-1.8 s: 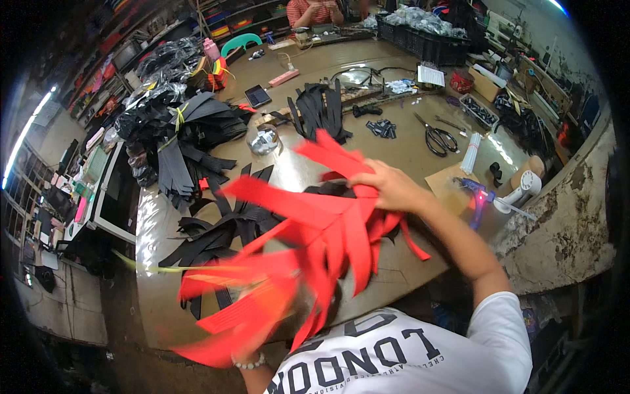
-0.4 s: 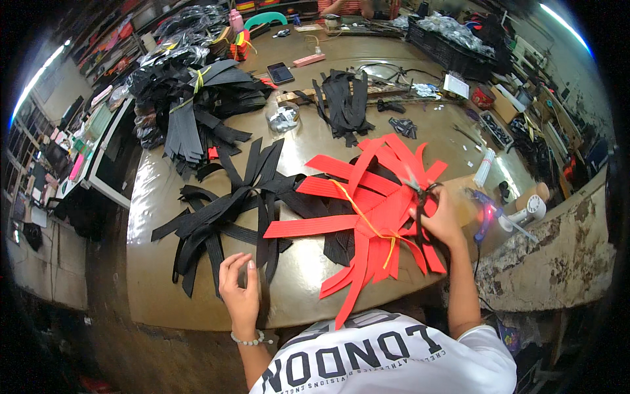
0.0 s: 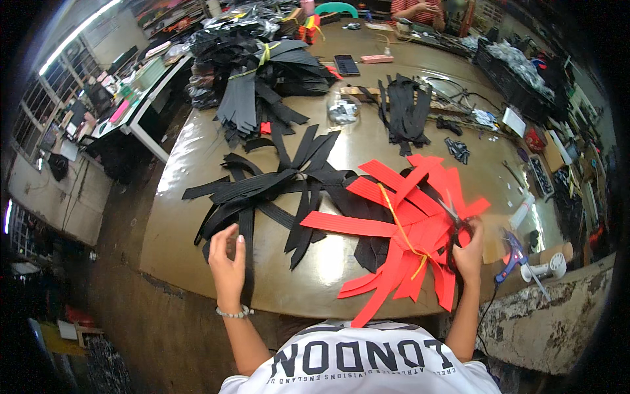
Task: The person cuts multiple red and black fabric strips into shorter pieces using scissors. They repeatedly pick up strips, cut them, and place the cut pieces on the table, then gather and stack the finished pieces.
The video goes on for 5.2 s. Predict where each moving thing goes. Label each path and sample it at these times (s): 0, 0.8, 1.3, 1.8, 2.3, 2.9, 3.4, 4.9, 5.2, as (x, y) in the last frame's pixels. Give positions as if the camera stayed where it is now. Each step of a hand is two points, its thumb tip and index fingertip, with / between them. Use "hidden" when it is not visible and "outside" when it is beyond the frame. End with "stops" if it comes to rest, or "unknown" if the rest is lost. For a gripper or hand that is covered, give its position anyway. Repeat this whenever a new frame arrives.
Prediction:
bundle of red fabric strips: (413, 227) (413, 227) (418, 224) (537, 158) (452, 199) (424, 194) (434, 183) stops
black-handled scissors: (457, 227) (453, 223) (461, 223) (603, 141) (475, 187) (434, 178) (356, 242) (392, 253) (389, 250)
bunch of linked black fabric strips: (276, 192) (282, 193) (291, 180) (348, 214) (375, 258) (365, 260) (363, 257) (401, 213) (399, 209)
left hand: (240, 239)/(237, 233) (231, 165)/(218, 176) (217, 146)/(222, 159) (208, 141)/(231, 125) (308, 235)/(300, 227) (278, 231)/(268, 231) (273, 218)/(275, 210) (343, 219)/(353, 201) (349, 222)/(355, 205)
right hand: (454, 238)/(467, 224) (452, 236)/(466, 221) (455, 233)/(470, 219) (594, 113)/(589, 106) (464, 169)/(481, 168) (430, 193)/(448, 180) (372, 240)/(375, 228) (380, 265)/(412, 254) (376, 260)/(406, 253)

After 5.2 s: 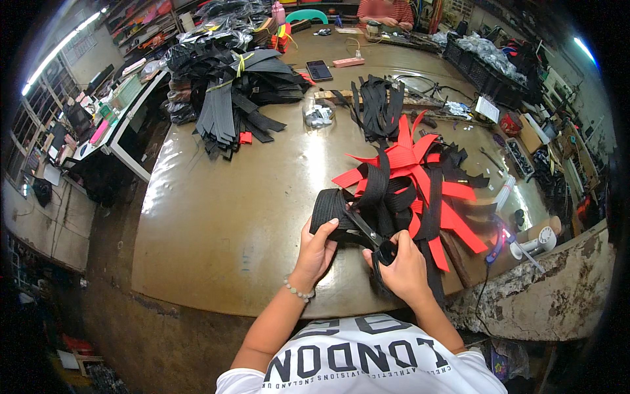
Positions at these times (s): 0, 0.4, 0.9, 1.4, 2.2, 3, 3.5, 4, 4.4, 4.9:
black-handled scissors: (376, 242) (365, 248) (353, 241) (369, 248) (366, 257) (362, 256) (355, 247) (385, 221) (416, 206) (379, 217)
V-shaped black fabric strip: hidden hidden hidden hidden hidden hidden hidden hidden (325, 209) (312, 201)
left hand: (334, 220)/(338, 203) (317, 206)/(337, 194) (303, 212)/(337, 193) (319, 206)/(334, 201) (300, 207)/(310, 228) (305, 208)/(316, 220) (306, 207)/(319, 223) (309, 210)/(318, 225) (242, 213)/(235, 208) (298, 217)/(300, 228)
right hand: (365, 254)/(394, 245) (358, 268)/(387, 247) (344, 257)/(376, 245) (352, 258)/(370, 244) (354, 269)/(364, 261) (347, 262)/(363, 259) (341, 255)/(362, 253) (352, 239)/(367, 222) (382, 221)/(391, 208) (355, 232)/(365, 217)

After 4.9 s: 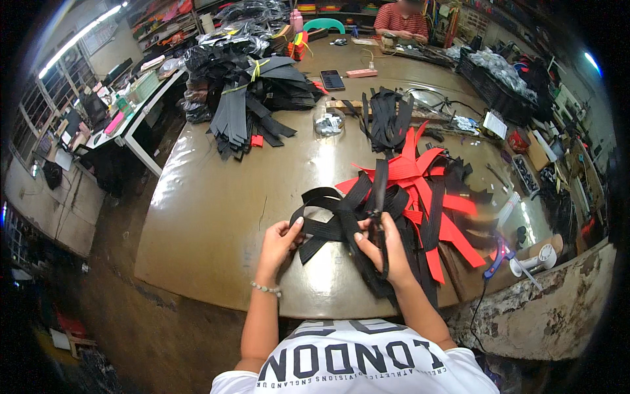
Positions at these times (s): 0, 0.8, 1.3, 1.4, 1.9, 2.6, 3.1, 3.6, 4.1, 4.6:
black-handled scissors: (378, 225) (414, 237) (444, 256) (439, 259) (391, 257) (387, 241) (392, 240) (382, 235) (484, 379) (416, 308)
bunch of linked black fabric strips: (379, 217) (378, 222) (378, 222) (378, 222) (378, 229) (365, 217) (369, 222) (362, 224) (370, 231) (372, 229)
V-shaped black fabric strip: (315, 205) (142, 180) (222, 219) stops
V-shaped black fabric strip: hidden hidden hidden hidden hidden (314, 203) (317, 223) (305, 222) (305, 223) (316, 222)
left hand: (301, 220)/(302, 231) (168, 193)/(160, 191) (237, 218)/(213, 213) (259, 210)/(234, 192) (365, 229)/(344, 228) (323, 212)/(314, 216) (339, 224)/(335, 226) (322, 216)/(323, 221) (318, 215)/(326, 213) (334, 227)/(334, 219)
right hand: (354, 237)/(364, 224) (396, 242)/(386, 244) (436, 259)/(423, 262) (435, 264)/(422, 258) (378, 265)/(387, 260) (376, 249)/(397, 248) (377, 247)/(397, 246) (369, 244)/(389, 243) (508, 358)/outside outside

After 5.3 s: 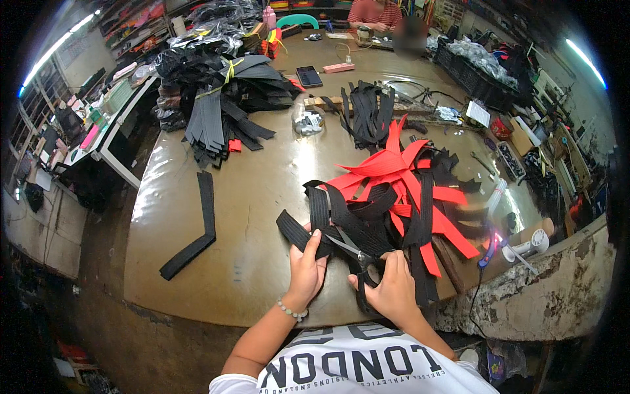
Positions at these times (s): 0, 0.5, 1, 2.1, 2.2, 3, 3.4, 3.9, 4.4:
black-handled scissors: (362, 259) (357, 254) (355, 244) (350, 256) (348, 256) (339, 283) (401, 266) (401, 274) (367, 268)
bunch of linked black fabric strips: (366, 222) (361, 221) (369, 221) (367, 227) (366, 226) (370, 233) (370, 233) (369, 240) (363, 243)
V-shaped black fabric strip: (307, 241) (307, 242) (320, 249) (315, 242) (314, 244) (167, 237) (206, 241) stops
left hand: (314, 231)/(320, 220) (317, 232)/(320, 218) (322, 237)/(326, 222) (304, 232)/(331, 208) (313, 233)/(333, 209) (185, 219)/(172, 223) (275, 219)/(261, 224) (354, 231)/(347, 224) (320, 236)/(327, 225)
right hand: (351, 280)/(383, 261) (348, 275)/(379, 256) (355, 262)/(377, 249) (341, 277)/(369, 255) (342, 277)/(368, 255) (338, 296)/(355, 284) (380, 278)/(390, 264) (384, 282)/(396, 270) (354, 286)/(384, 267)

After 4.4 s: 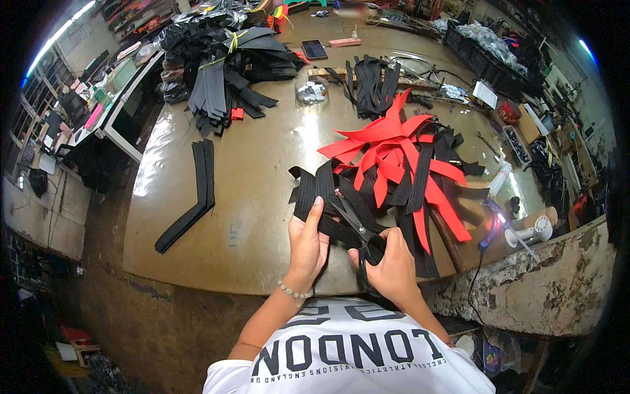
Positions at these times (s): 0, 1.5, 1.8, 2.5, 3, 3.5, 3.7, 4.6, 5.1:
black-handled scissors: (364, 236) (351, 239) (358, 246) (355, 246) (356, 250) (346, 231) (346, 229) (334, 221) (327, 223)
V-shaped black fabric strip: (313, 207) (306, 195) (305, 198) (310, 197) (300, 210) (305, 226) (301, 226) (296, 211) (291, 214)
left hand: (317, 199)/(325, 189) (298, 197)/(319, 183) (296, 203)/(314, 184) (310, 210)/(313, 199) (304, 218)/(302, 209) (308, 225)/(304, 194) (306, 213)/(307, 195) (313, 221)/(278, 179) (315, 226)/(312, 212)
right hand: (351, 254)/(383, 237) (346, 257)/(374, 237) (349, 267)/(377, 245) (348, 265)/(373, 248) (342, 264)/(358, 253) (345, 249)/(373, 228) (352, 249)/(372, 226) (344, 245)/(365, 222) (339, 246)/(356, 224)

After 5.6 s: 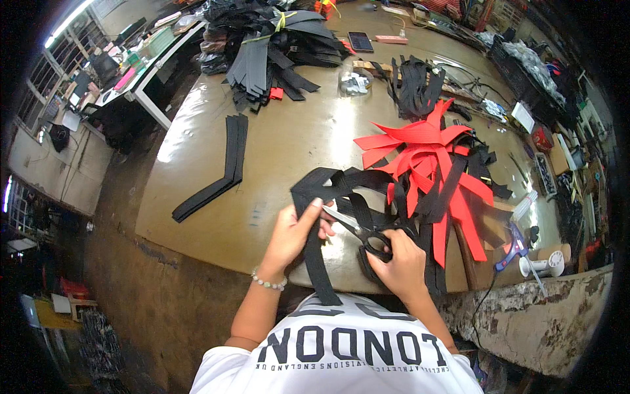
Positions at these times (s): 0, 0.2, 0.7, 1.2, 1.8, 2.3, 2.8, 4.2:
bundle of red fabric strips: (427, 152) (427, 152) (427, 152) (427, 152) (415, 144) (424, 121) (401, 125) (401, 125)
black-handled scissors: (363, 234) (382, 238) (377, 239) (409, 260) (431, 192) (455, 139) (382, 227) (356, 229)
bunch of linked black fabric strips: (389, 207) (389, 207) (389, 207) (401, 207) (380, 208) (388, 166) (372, 183) (368, 189)
V-shaped black fabric strip: (305, 195) (244, 177) (220, 185) (224, 175) stops
left hand: (317, 201)/(328, 206) (245, 170)/(262, 184) (235, 178)/(211, 162) (401, 192)/(379, 194) (365, 203)/(349, 207) (325, 132)/(324, 130) (330, 192)/(333, 184) (308, 190)/(341, 172)
right hand: (372, 252)/(386, 238) (382, 253)/(396, 240) (379, 256)/(394, 242) (386, 263)/(412, 251) (428, 209)/(444, 204) (442, 149)/(458, 148) (372, 251)/(401, 224) (352, 254)/(379, 234)

